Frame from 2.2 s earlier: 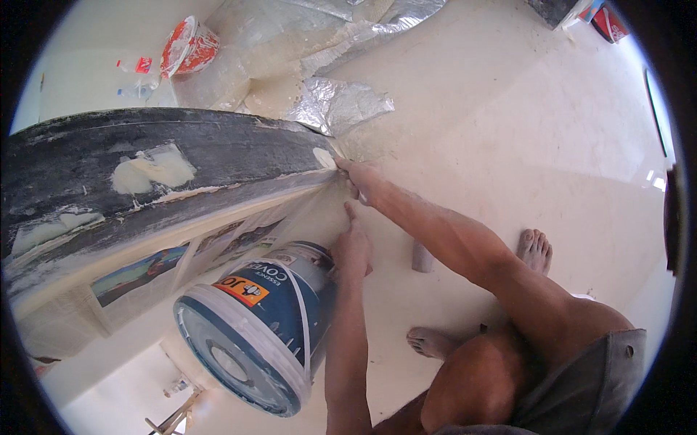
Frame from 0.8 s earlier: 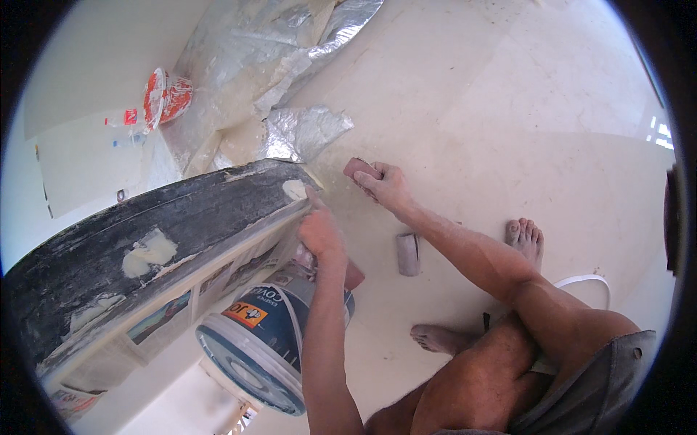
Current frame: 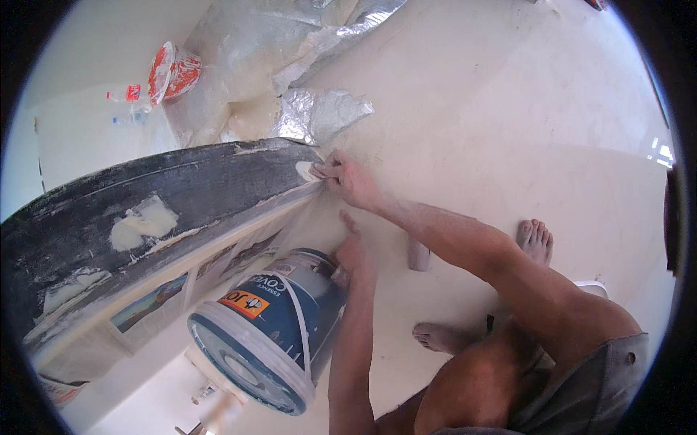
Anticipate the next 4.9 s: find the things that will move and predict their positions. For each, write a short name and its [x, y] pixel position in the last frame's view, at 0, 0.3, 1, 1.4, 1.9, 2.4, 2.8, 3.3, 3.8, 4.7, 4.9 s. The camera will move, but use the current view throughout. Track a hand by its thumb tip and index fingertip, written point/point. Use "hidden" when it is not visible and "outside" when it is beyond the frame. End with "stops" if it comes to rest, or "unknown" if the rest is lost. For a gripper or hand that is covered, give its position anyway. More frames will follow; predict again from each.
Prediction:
folded reddish-brown sandpaper: [319, 171] [317, 173] [319, 182] [316, 175] [317, 179] [324, 204] [379, 176] [373, 176] [323, 178] [331, 178] [333, 177]
dusty folded sandpaper: [340, 276] [340, 277] hidden hidden hidden hidden [307, 245] [311, 250] [336, 272] [355, 264] [356, 264]
left hand: [361, 247]/[335, 216] [363, 242]/[334, 215] [355, 246]/[334, 215] [355, 248]/[335, 213] [359, 253]/[334, 216] [357, 249]/[332, 214] [320, 203]/[298, 172] [328, 212]/[313, 179] [362, 247]/[338, 214] [370, 230]/[342, 208] [370, 229]/[342, 207]
right hand: [328, 183]/[314, 173] [328, 184]/[311, 175] [328, 189]/[311, 181] [326, 182]/[308, 172] [325, 187]/[311, 180] [338, 199]/[324, 193] [379, 177]/[380, 177] [371, 176]/[375, 178] [320, 181]/[325, 178] [321, 169]/[337, 179] [320, 168]/[336, 177]

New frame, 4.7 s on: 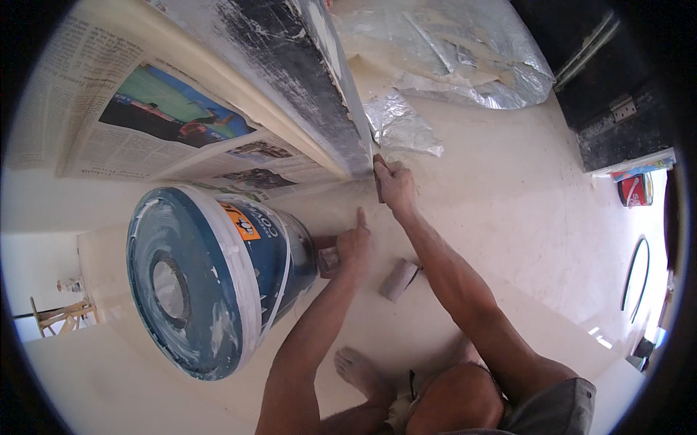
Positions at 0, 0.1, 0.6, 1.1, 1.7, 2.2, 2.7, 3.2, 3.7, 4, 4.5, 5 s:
folded reddish-brown sandpaper: [379, 177] [382, 177] [378, 171] [377, 171] [378, 176] [379, 178] [378, 174] [379, 170] [426, 190] [428, 198] [419, 202] [410, 203]
dusty folded sandpaper: [329, 260] [330, 261] [329, 259] [328, 257] [329, 259] [328, 259] [328, 258] [329, 259] [332, 216] [327, 221] [325, 220] [326, 214]
left hand: [363, 241]/[355, 207] [364, 240]/[356, 207] [364, 241]/[355, 206] [364, 243]/[355, 206] [363, 246]/[355, 207] [363, 240]/[354, 207] [364, 245]/[353, 206] [365, 243]/[355, 208] [364, 187]/[363, 149] [359, 197]/[362, 166] [357, 196]/[361, 159] [359, 186]/[362, 149]
right hand: [379, 164]/[381, 181] [381, 163]/[383, 179] [379, 158]/[383, 172] [378, 155]/[381, 171] [379, 162]/[382, 180] [380, 167]/[382, 183] [380, 160]/[385, 175] [380, 157]/[382, 169] [434, 179]/[422, 182] [435, 189]/[422, 195] [421, 194]/[412, 199] [408, 197]/[401, 202]

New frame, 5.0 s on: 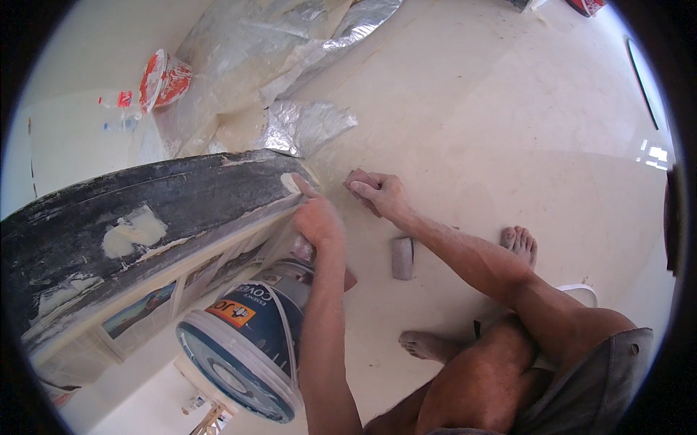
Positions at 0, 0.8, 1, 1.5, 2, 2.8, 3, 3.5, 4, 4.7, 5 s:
folded reddish-brown sandpaper: [363, 187] [322, 175] [309, 175] [308, 175] [304, 176] [338, 191] [347, 199] [348, 202] [320, 175] [304, 187] [307, 185]
dusty folded sandpaper: [303, 249] [319, 276] [319, 279] [326, 272] [330, 271] [344, 244] [349, 240] [350, 240] [336, 228] hidden hidden
left hand: [313, 205]/[289, 177] [341, 239]/[321, 212] [342, 247]/[322, 223] [348, 241]/[323, 218] [351, 235]/[331, 225] [322, 202]/[326, 200] [326, 195]/[330, 195] [327, 195]/[329, 197] [323, 217]/[315, 214] [345, 240]/[336, 231] [345, 239]/[336, 232]
right hand: [355, 185]/[356, 191] [318, 181]/[326, 185] [304, 178]/[312, 180] [301, 178]/[314, 183] [305, 180]/[308, 178] [327, 179]/[328, 192] [333, 189]/[337, 199] [335, 196]/[335, 201] [318, 182]/[320, 172] [308, 195]/[296, 182] [309, 189]/[299, 180]

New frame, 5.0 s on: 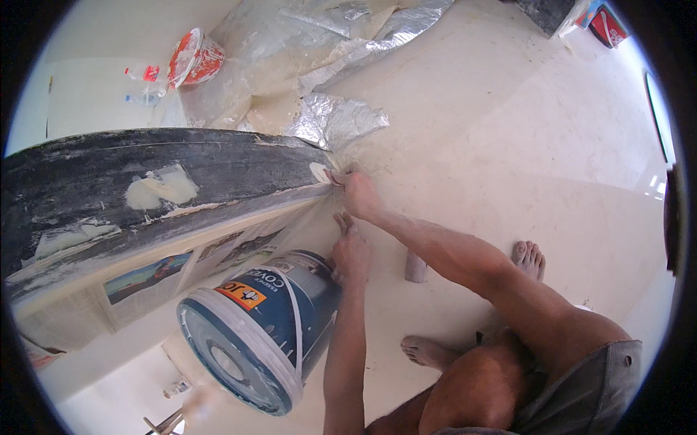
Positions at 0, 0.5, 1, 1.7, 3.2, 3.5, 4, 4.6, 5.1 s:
folded reddish-brown sandpaper: [333, 177] [333, 179] [322, 174] [328, 172] [342, 178] [324, 162] [342, 172] [329, 156] [389, 224]
left hand: [361, 237]/[353, 229] [362, 242]/[350, 225] [362, 240]/[349, 223] [357, 241]/[343, 216] [357, 242]/[350, 230] [358, 246]/[344, 216] [358, 244]/[344, 214] [364, 244]/[349, 213] [356, 235]/[349, 218]
right hand: [335, 182]/[325, 172] [343, 192]/[326, 170] [331, 180]/[314, 168] [331, 172]/[316, 162] [341, 195]/[331, 173] [335, 162]/[323, 151] [348, 175]/[351, 176] [330, 147]/[336, 144] [377, 218]/[380, 202]

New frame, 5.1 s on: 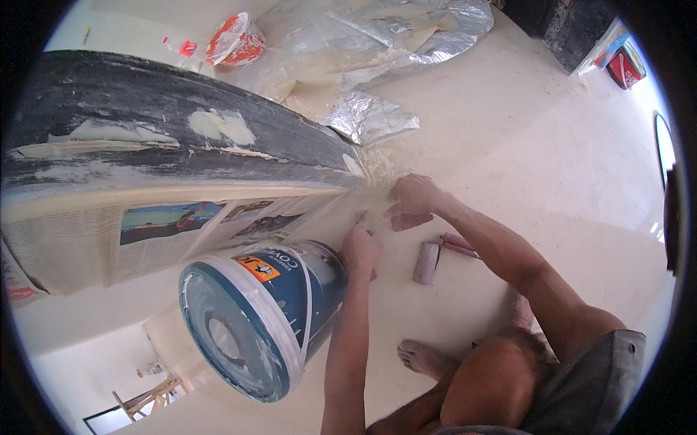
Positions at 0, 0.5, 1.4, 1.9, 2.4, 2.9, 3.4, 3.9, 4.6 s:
dusty folded sandpaper: hidden [402, 213] [380, 162] [353, 160] [348, 164] [261, 136] [113, 122] [233, 135] [197, 149]
left hand: [369, 233]/[365, 216] [389, 201]/[374, 187] [361, 227]/[343, 217] [383, 257]/[372, 237] [391, 261]/[387, 240] [389, 263]/[387, 252] [393, 268]/[394, 252] [402, 270]/[402, 260] [402, 266]/[401, 256]
right hand: [393, 218]/[397, 205] [405, 203]/[400, 197] [382, 170]/[379, 155] [361, 182]/[345, 152] [352, 178]/[347, 157] [265, 166]/[250, 138] [121, 213]/[104, 139] [232, 193]/[218, 151] [203, 209]/[187, 137]

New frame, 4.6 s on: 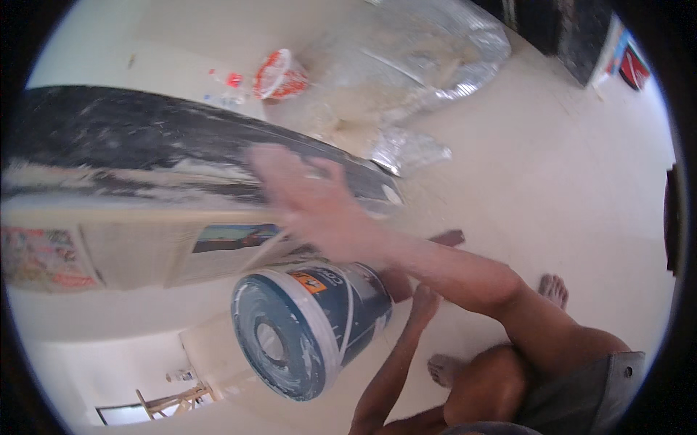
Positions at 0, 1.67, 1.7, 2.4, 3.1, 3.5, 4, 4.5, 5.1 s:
left hand: [440, 282]/[439, 272] outside outside unknown

